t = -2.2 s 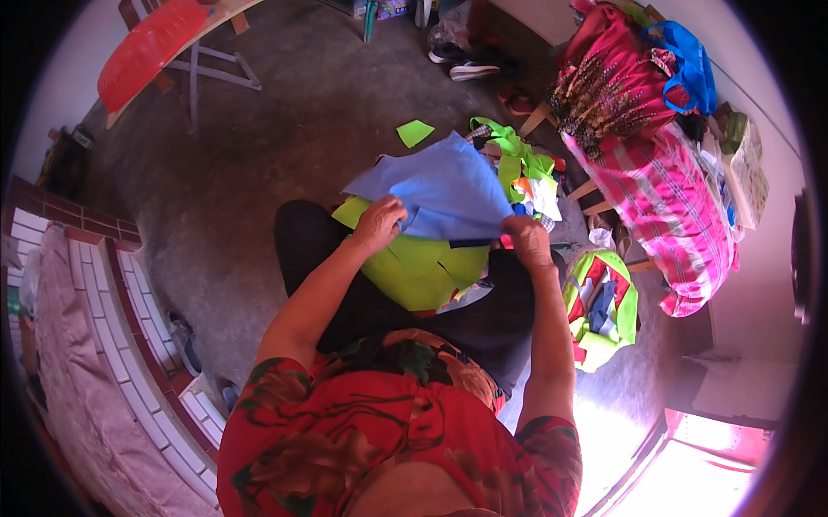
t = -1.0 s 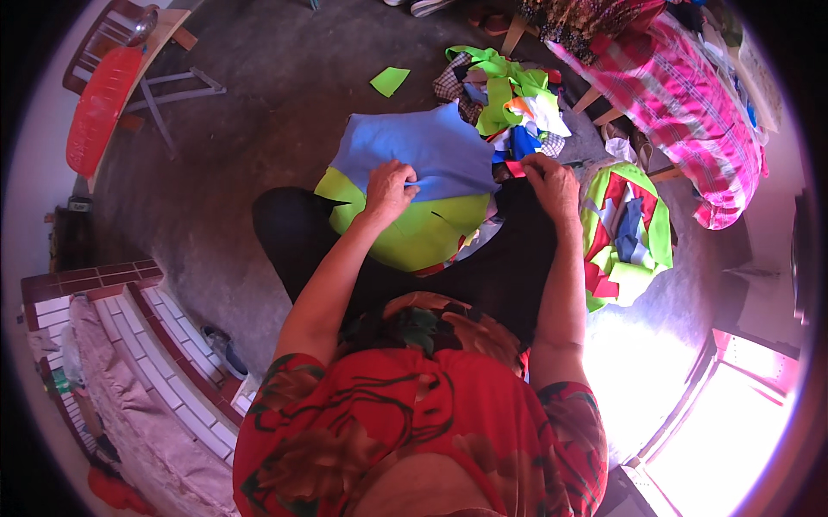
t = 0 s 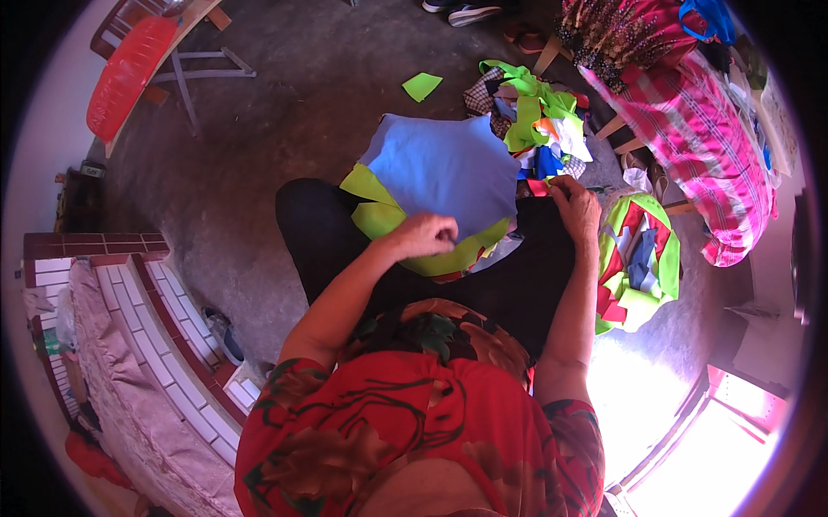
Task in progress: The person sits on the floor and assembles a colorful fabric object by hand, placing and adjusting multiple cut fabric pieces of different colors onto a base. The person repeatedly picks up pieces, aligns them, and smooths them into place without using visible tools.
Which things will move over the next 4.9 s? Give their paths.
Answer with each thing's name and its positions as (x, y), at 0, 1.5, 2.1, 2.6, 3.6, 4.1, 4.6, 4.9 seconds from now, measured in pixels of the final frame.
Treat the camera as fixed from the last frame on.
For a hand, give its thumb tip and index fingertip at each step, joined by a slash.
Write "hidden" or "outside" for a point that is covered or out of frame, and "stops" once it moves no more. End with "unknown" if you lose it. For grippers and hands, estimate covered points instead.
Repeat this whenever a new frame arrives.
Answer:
pointed lime green fabric piece: hidden (670, 257) (683, 245) (486, 196) (392, 199) (385, 194) (393, 188) (364, 180)
left hand: (443, 243)/(446, 236) (391, 182)/(372, 156) (391, 175)/(377, 153) (428, 188)/(435, 203) (364, 190)/(365, 183) (365, 198)/(361, 192) (387, 182)/(377, 168) (358, 172)/(353, 171)
right hand: (553, 187)/(554, 184) (649, 266)/(664, 264) (688, 259)/(690, 258) (484, 208)/(486, 201) (460, 242)/(461, 234) stops

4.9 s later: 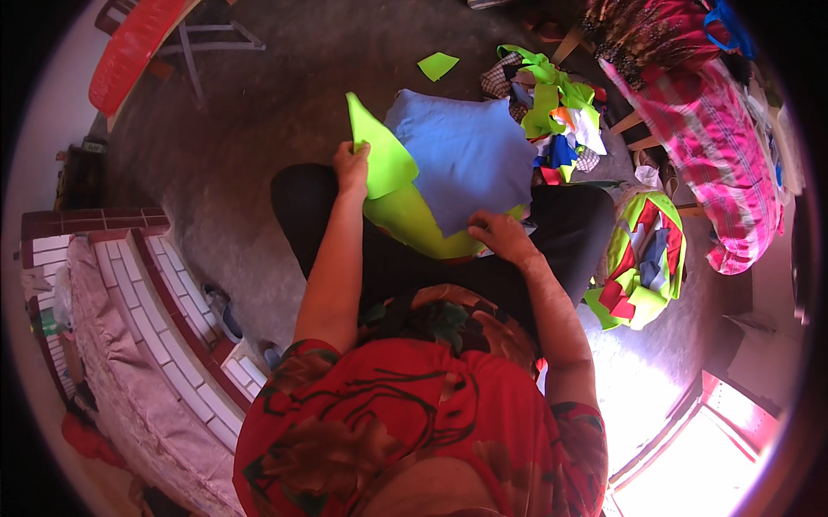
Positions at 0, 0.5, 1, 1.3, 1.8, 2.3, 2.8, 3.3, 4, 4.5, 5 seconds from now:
pointed lime green fabric piece: (380, 155) (391, 171) (395, 188) (392, 187) (395, 187) (406, 200) stops
broad lime green fabric piece: hidden hidden hidden hidden hidden hidden hidden (663, 287) (678, 295) (557, 213) (464, 222)
left hand: (373, 147)/(367, 146) (376, 168)/(369, 157) (381, 188)/(380, 161) (374, 183)/(371, 158) (384, 187)/(363, 148) (411, 205)/(403, 158) (402, 203)/(395, 156) (400, 185)/(396, 154) (402, 182)/(397, 155) (437, 186)/(439, 164) (440, 208)/(444, 201)
right hand: (472, 231)/(475, 222) (471, 230)/(474, 222) (471, 231)/(474, 222) (472, 231)/(475, 222) (472, 230)/(475, 222) (469, 227)/(471, 220) (637, 250)/(644, 244) (630, 301)/(647, 287) (708, 294)/(704, 295) (602, 188)/(586, 191) (495, 205)/(490, 201)

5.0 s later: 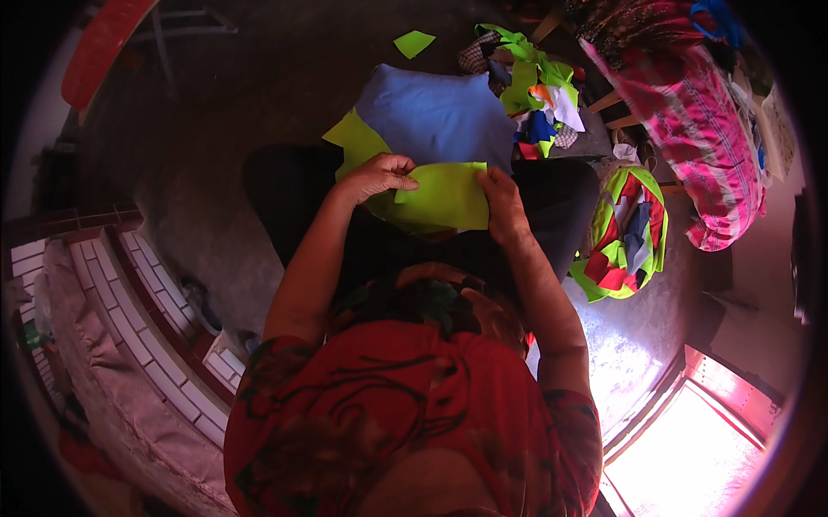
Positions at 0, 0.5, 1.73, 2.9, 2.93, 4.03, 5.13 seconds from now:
broad lime green fabric piece: (444, 195) (442, 197) (420, 208) (433, 209) stops
lime green fabric triangle: hidden hidden hidden hidden hidden (651, 242) (435, 173)
left hand: (419, 183)/(422, 176) (409, 200)/(408, 189) (381, 149)/(373, 136) (383, 155)/(371, 137) (383, 154)/(371, 136) (376, 144)/(370, 134) (416, 158)/(426, 154)
right hand: (476, 177)/(470, 174) (464, 196)/(470, 176) (436, 211)/(430, 194) (485, 191)/(490, 166) (515, 189)/(521, 168) (655, 257)/(659, 258) (470, 156)/(445, 153)

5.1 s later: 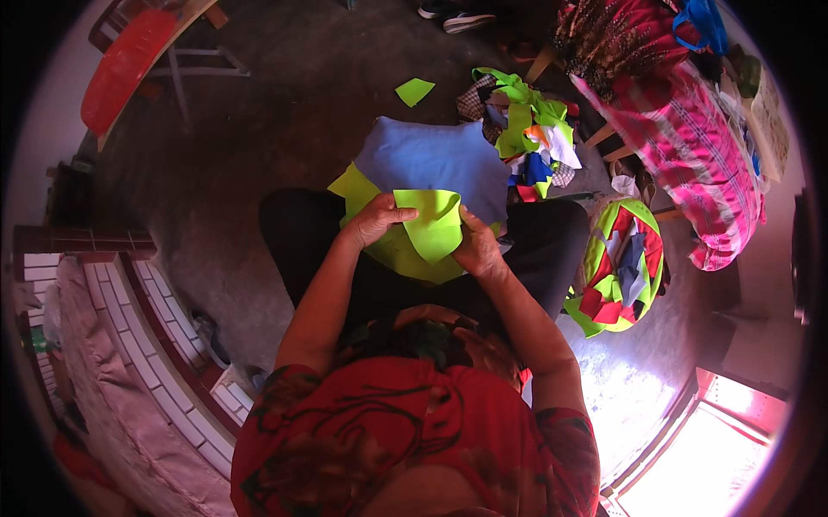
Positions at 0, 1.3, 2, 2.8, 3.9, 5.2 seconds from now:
lime green fabric triangle: (431, 221) (420, 113) (399, 140) stops
lime green fabric triangle: hidden hidden hidden hidden (639, 288) (672, 246)
left hand: (412, 207)/(423, 203) (411, 93)/(415, 86) (377, 144)/(375, 120) (376, 163)/(386, 147) (373, 171)/(382, 156) (379, 171)/(387, 157)
right hand: (464, 203)/(441, 202) (461, 212)/(451, 214) (452, 219)/(445, 221) (482, 210)/(476, 209) (642, 280)/(646, 280) (695, 239)/(689, 234)

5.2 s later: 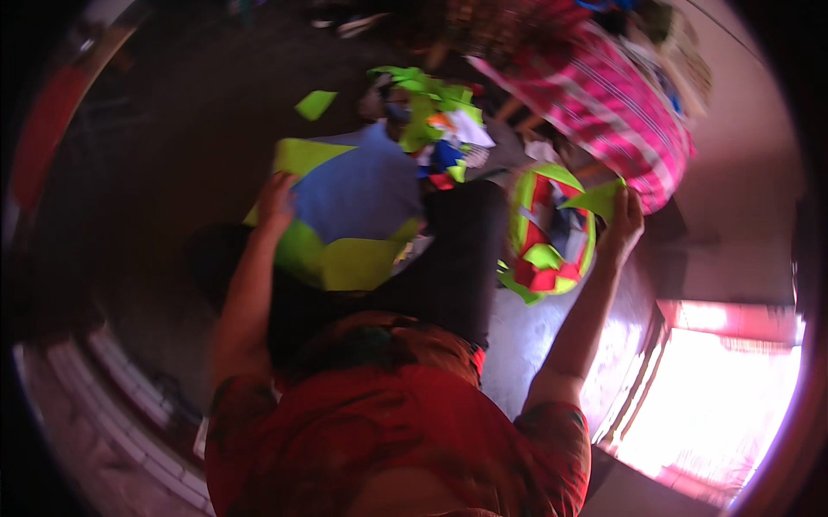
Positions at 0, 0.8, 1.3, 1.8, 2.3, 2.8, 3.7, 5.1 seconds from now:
lime green fabric triangle: (599, 200) (363, 165) stops
dark navy fabric piece: (564, 227) (564, 227) (564, 227) (564, 227) (564, 227) (567, 211) (433, 138) (387, 181)
long grey fabric piece: hidden hidden hidden hidden (579, 244) (579, 244) (579, 244) (563, 216)
right hand: (621, 189)/(614, 185) (389, 164)/(390, 157) (399, 161)/(403, 141) (358, 203)/(359, 170) (436, 197)/(440, 170) (553, 218)/(567, 214) (446, 151)/(444, 139) (568, 228)/(575, 219)

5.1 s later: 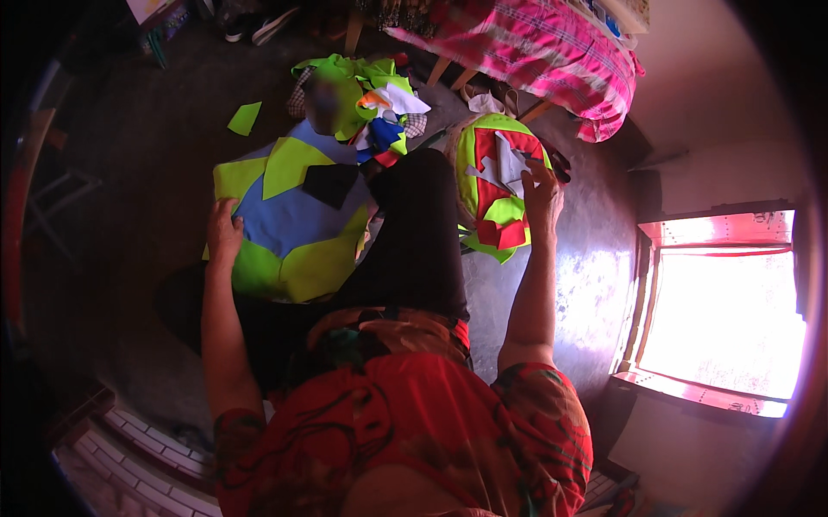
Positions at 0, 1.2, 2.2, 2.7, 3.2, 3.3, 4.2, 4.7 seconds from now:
long grey fabric piece: (512, 165) (514, 132) (323, 249) (293, 216) (275, 201) stops
left hand: (237, 219)/(235, 201) (240, 218)/(237, 200) (315, 255)/(310, 230) (254, 223)/(253, 204) (233, 204)/(227, 189) (231, 204)/(224, 188) (257, 230)/(255, 206) (258, 232)/(254, 208)
right hand: (522, 175)/(527, 164) (547, 131)/(542, 130) (318, 239)/(317, 240) (330, 199)/(323, 190) (325, 188)/(323, 178) (327, 182)/(327, 173) (320, 200)/(314, 179) (483, 178)/(488, 161)

